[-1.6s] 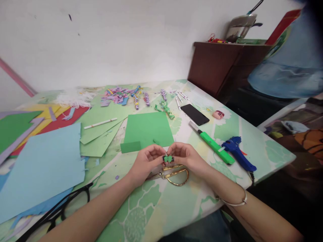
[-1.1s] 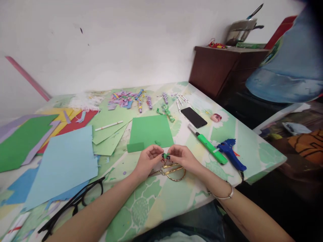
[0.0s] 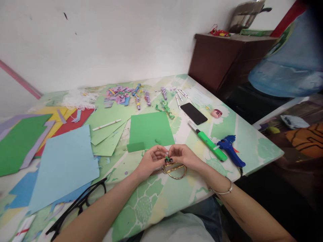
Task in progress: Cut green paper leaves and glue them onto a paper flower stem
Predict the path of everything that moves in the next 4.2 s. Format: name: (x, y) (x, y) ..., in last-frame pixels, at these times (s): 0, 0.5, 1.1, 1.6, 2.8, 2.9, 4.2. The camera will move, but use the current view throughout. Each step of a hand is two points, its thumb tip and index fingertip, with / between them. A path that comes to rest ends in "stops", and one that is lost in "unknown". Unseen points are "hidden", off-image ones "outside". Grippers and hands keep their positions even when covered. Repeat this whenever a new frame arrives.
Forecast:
small green paper leaf cutout: (167, 159) (146, 153) (136, 157) (132, 151) (164, 148) (164, 148) (155, 148)
small green paper leaf cutout: (170, 159) (158, 141) (156, 138) (158, 144) hidden hidden (168, 137)
left hand: (170, 159)/(167, 153) (147, 155)/(147, 151) (134, 160)/(136, 159) (129, 152)/(132, 152) (159, 152)/(160, 153) (159, 153)/(160, 153) (149, 151)/(153, 151)
right hand: (168, 161)/(170, 157) (173, 145)/(174, 147) (157, 144)/(155, 136) (163, 147)/(162, 147) (226, 152)/(233, 148) (225, 152)/(233, 148) (172, 139)/(173, 139)

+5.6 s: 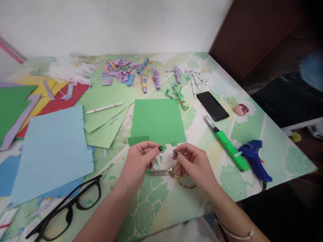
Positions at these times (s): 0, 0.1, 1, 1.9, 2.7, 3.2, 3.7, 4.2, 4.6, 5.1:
small green paper leaf cutout: (163, 149) (165, 150) (132, 112) (186, 130) (145, 121) (165, 152) (170, 143) (162, 141) (163, 142) (166, 143)
small green paper leaf cutout: hidden hidden hidden hidden hidden (184, 127) (187, 134) (174, 129) (176, 141) (177, 146)
left hand: (162, 149)/(161, 150) (165, 151)/(163, 153) (130, 114)/(124, 121) (179, 133)/(176, 139) (140, 124)/(137, 125) (168, 150)/(163, 150) (174, 143)/(167, 142) (164, 140)/(159, 140) (165, 141)/(161, 141) (169, 143)/(165, 144)
right hand: (175, 154)/(175, 154) (169, 162)/(168, 155) (151, 173)/(148, 156) unknown

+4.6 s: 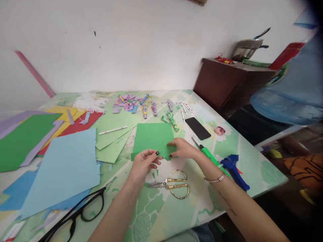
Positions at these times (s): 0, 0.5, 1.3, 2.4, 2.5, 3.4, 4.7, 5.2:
blue hot glue gun: (234, 169) (234, 169) (234, 169) (247, 164) (246, 167) (227, 203) (230, 208) (230, 209)
small green paper leaf cutout: (159, 154) (161, 155) (169, 163) (163, 155) (164, 156) (177, 174) (178, 177) (178, 178)
left hand: (161, 153)/(158, 154) (163, 154)/(160, 155) (169, 162)/(169, 162) (164, 153)/(162, 152) (164, 155)/(162, 154) (164, 186)/(180, 179) (169, 189)/(174, 184) (169, 190)/(175, 183)
right hand: (171, 155)/(168, 146) (180, 141)/(176, 140) (193, 147)/(193, 144) (240, 170)/(245, 171) unknown

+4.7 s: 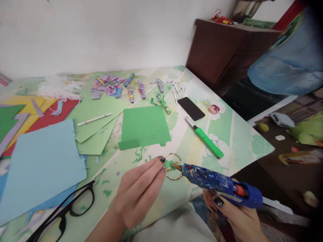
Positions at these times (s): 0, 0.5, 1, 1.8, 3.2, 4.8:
blue hot glue gun: (223, 185) (223, 186) (223, 187) (224, 187) (225, 185) (236, 150)
small green paper leaf cutout: (168, 164) (169, 165) (169, 164) (169, 165) (168, 165) (160, 159)
left hand: (158, 178)/(163, 172) (158, 179)/(164, 171) (158, 178)/(164, 171) (158, 178)/(165, 171) (158, 177)/(164, 172) (150, 163)/(156, 162)
right hand: (215, 198)/(214, 193) (213, 199)/(211, 189) (214, 201)/(211, 185) (215, 201)/(212, 187) (216, 201)/(213, 183) (225, 155)/(232, 149)

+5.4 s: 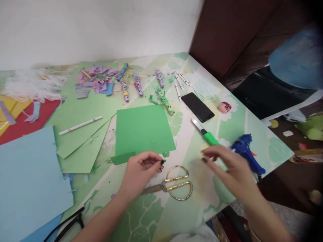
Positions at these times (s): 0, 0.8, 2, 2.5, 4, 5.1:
small green paper leaf cutout: (164, 163) (165, 153) (166, 153) (166, 152) (165, 152) (163, 160)
left hand: (161, 162)/(162, 162) (163, 156)/(163, 153) (163, 155)/(163, 157) (162, 155)/(162, 157) (165, 154)/(162, 152) (164, 162)/(162, 164)
right hand: (209, 160)/(206, 154) (172, 156)/(171, 158) (172, 156)/(173, 157) (172, 155)/(172, 157) (171, 154)/(173, 156) (167, 160)/(168, 159)

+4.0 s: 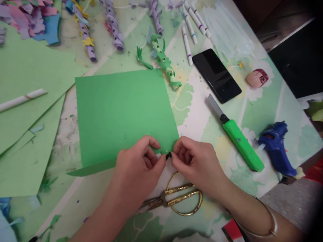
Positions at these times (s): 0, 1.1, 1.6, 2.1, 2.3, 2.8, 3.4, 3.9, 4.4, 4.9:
small green paper leaf cutout: (166, 152) (164, 179) (105, 223) (123, 208) (123, 238) outside outside outside outside (135, 232)
small green paper leaf cutout: (169, 152) (168, 182) (109, 221) (126, 207) (129, 236) outside outside outside outside (139, 235)
left hand: (164, 156)/(159, 152) (166, 188)/(161, 187) outside/(98, 216) (126, 220)/(117, 201) outside/(113, 228) outside outside/(119, 234) outside/(125, 237) outside/(126, 238) (132, 234)/(128, 237)
right hand: (175, 155)/(178, 159) (171, 177)/(172, 172) unknown

